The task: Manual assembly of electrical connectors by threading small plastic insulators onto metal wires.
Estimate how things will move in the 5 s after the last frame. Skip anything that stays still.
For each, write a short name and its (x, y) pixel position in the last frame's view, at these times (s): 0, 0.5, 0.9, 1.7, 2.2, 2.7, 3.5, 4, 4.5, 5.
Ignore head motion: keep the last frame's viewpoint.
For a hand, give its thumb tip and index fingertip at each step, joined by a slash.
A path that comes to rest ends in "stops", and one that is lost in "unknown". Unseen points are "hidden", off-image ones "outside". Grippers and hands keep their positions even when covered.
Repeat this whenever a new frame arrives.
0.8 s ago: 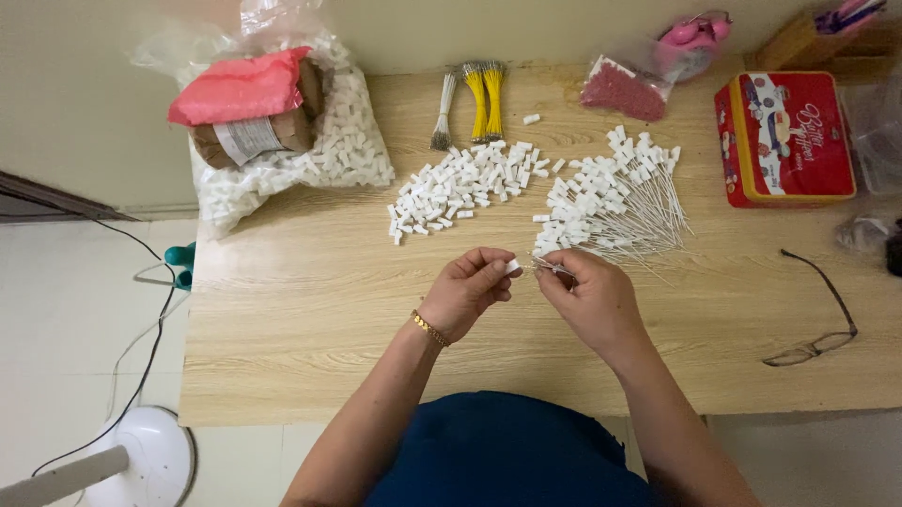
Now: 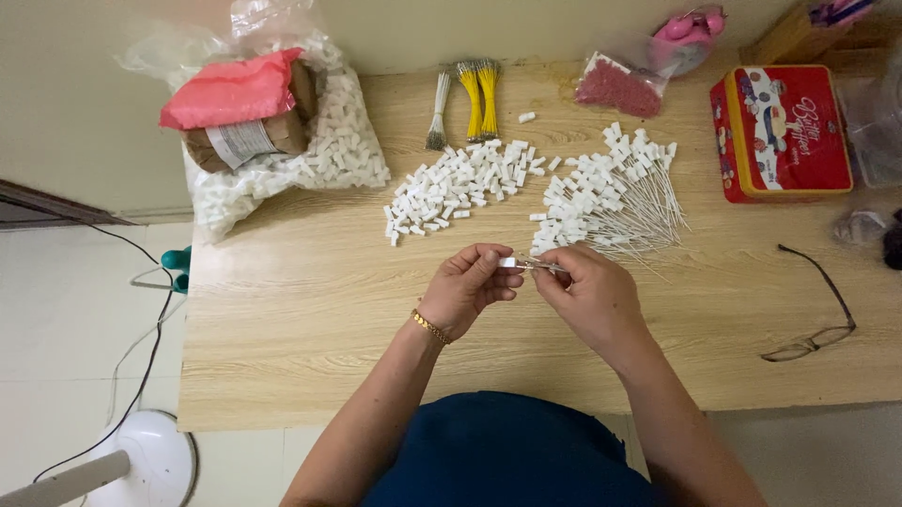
small bunch of white wires: (547, 266) (546, 267) (551, 268) (563, 270) (569, 269) (555, 261) (552, 269) stops
white plastic insulator: (507, 262) (509, 261) (514, 262) (546, 263) (524, 277) (524, 277) (524, 277) hidden hidden hidden
left hand: (491, 251)/(506, 251) (492, 250)/(506, 250) (496, 251)/(510, 251) (528, 257)/(535, 259) (392, 253)/(367, 244) (434, 259)/(431, 250) (521, 265)/(522, 259) (500, 246)/(505, 242) (508, 250)/(509, 249) (514, 254)/(510, 254)
right hand: (538, 275)/(540, 269) (534, 275)/(538, 269) (533, 274)/(536, 267) (551, 276)/(556, 273) (565, 274)/(561, 268) (544, 269)/(544, 257) (539, 279)/(539, 275) stops

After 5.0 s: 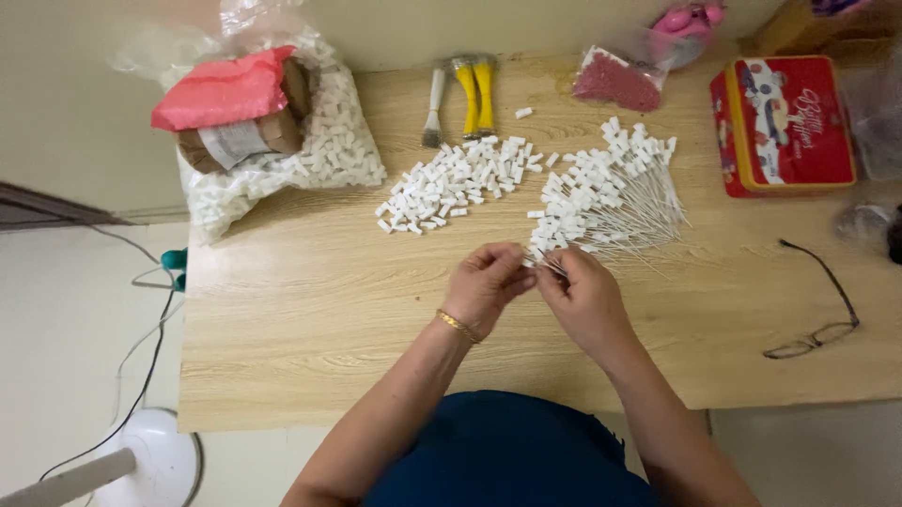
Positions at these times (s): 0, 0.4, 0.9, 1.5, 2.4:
white plastic insulator: (528, 262) (514, 272) (518, 283) (518, 283) hidden
left hand: (517, 252)/(513, 252) (521, 264)/(517, 264) (388, 243)/(372, 233) (431, 249)/(433, 235) (507, 262)/(510, 253)

